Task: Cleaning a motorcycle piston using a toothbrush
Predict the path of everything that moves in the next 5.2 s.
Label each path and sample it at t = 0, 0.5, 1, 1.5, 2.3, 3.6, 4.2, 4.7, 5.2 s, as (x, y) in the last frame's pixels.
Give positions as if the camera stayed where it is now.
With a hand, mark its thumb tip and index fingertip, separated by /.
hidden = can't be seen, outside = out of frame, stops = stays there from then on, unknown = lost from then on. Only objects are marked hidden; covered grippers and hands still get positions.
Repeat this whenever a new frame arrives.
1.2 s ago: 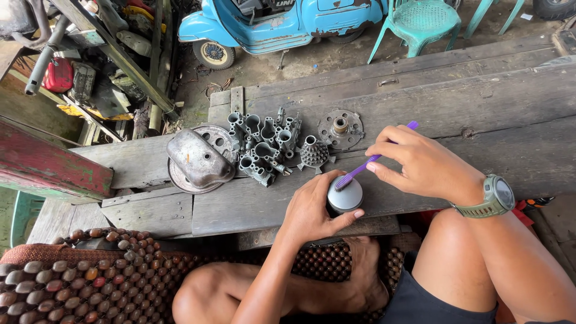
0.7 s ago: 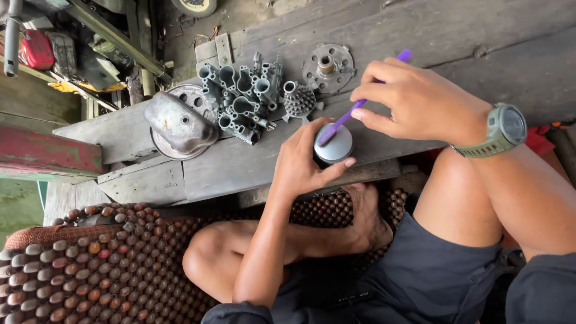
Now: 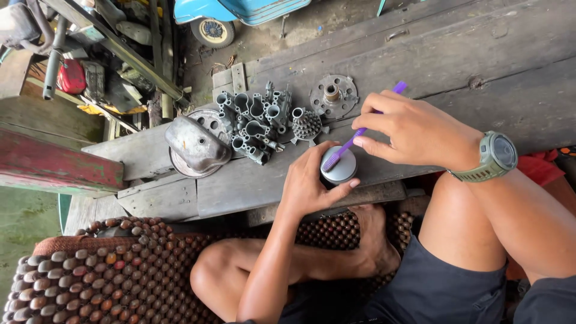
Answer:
purple toothbrush: (364, 128) (368, 123) (361, 133) (366, 123) (360, 132) (360, 121) (354, 130) (356, 123) (348, 136)
round grey metal piston: (338, 167) (339, 168) (338, 168) (339, 171) (339, 170) (330, 171) (328, 175) stops
left hand: (357, 183)/(334, 144) (357, 185)/(334, 147) (356, 185)/(335, 147) (356, 187)/(336, 147) (356, 188)/(338, 146) (350, 185)/(322, 148) stops
right hand: (358, 143)/(358, 129) (361, 137)/(362, 126) (357, 150)/(354, 135) (362, 135)/(363, 130) (355, 139)/(355, 137) (355, 130)/(358, 123) (347, 140)/(352, 134) (352, 134)/(350, 126) (346, 148)/(342, 138)

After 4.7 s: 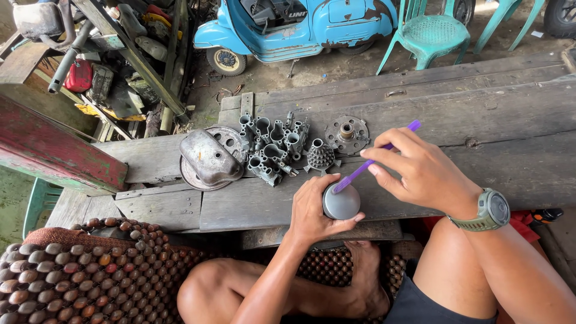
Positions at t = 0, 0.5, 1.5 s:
purple toothbrush: (375, 157) (367, 169) (371, 159)
right hand: (372, 167)/(368, 160) (364, 179)/(360, 170) (367, 167)/(363, 157)

